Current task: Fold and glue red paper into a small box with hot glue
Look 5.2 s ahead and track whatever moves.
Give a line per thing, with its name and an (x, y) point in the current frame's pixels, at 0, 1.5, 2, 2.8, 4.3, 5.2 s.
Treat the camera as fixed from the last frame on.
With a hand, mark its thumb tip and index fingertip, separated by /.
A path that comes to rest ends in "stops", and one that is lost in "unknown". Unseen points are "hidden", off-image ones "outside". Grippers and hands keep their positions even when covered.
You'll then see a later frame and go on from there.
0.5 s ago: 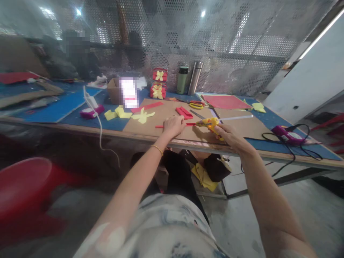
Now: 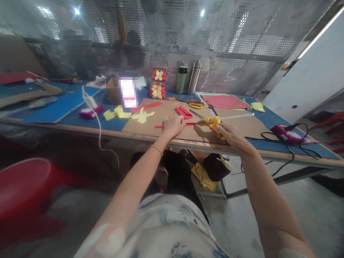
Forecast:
yellow hot glue gun: (213, 124) (194, 123) (190, 123) (186, 124) (173, 124) (198, 122)
long red paper strip: (175, 125) (171, 126) (170, 126) (168, 127) (163, 126) (173, 127)
left hand: (182, 123)/(182, 125) (163, 125)/(164, 127) (162, 125)/(163, 127) (156, 127)/(158, 129) (152, 128)/(159, 129) (152, 129)/(159, 129)
right hand: (214, 125)/(214, 134) (194, 126)/(193, 132) (190, 124)/(190, 132) (187, 126)/(188, 133) (174, 127)/(178, 134) (197, 125)/(197, 133)

